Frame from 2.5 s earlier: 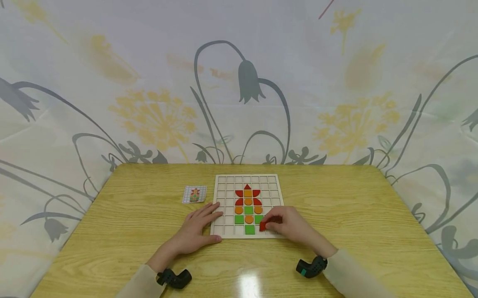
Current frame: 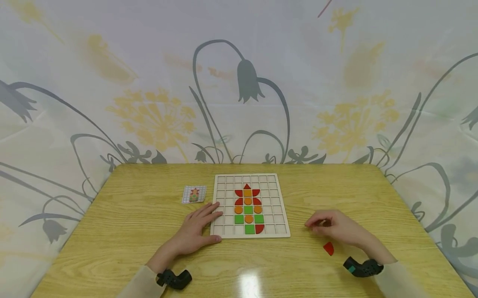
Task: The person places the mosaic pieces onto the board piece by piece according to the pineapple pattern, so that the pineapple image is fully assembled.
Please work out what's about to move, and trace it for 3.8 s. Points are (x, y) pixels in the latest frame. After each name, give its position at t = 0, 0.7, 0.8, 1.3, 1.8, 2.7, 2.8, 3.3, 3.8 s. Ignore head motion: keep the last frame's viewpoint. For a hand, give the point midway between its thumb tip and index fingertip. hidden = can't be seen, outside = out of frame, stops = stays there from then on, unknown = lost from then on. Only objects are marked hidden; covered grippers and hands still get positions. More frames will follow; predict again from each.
red quarter-circle mosaic piece: (329, 248) (328, 246) (327, 245) (322, 230) (298, 229) (243, 226) (241, 226) stops
right hand: (309, 227) (324, 245) (324, 244) (322, 228) (296, 224) (245, 223) (243, 223) (242, 225) (240, 228)

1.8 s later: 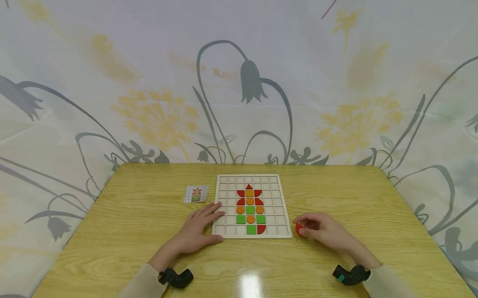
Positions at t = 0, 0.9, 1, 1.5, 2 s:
red quarter-circle mosaic piece: (300, 229) (244, 226) (243, 226) (241, 228) (240, 228)
right hand: (298, 224) (247, 223) (245, 224) (243, 225) (242, 229)

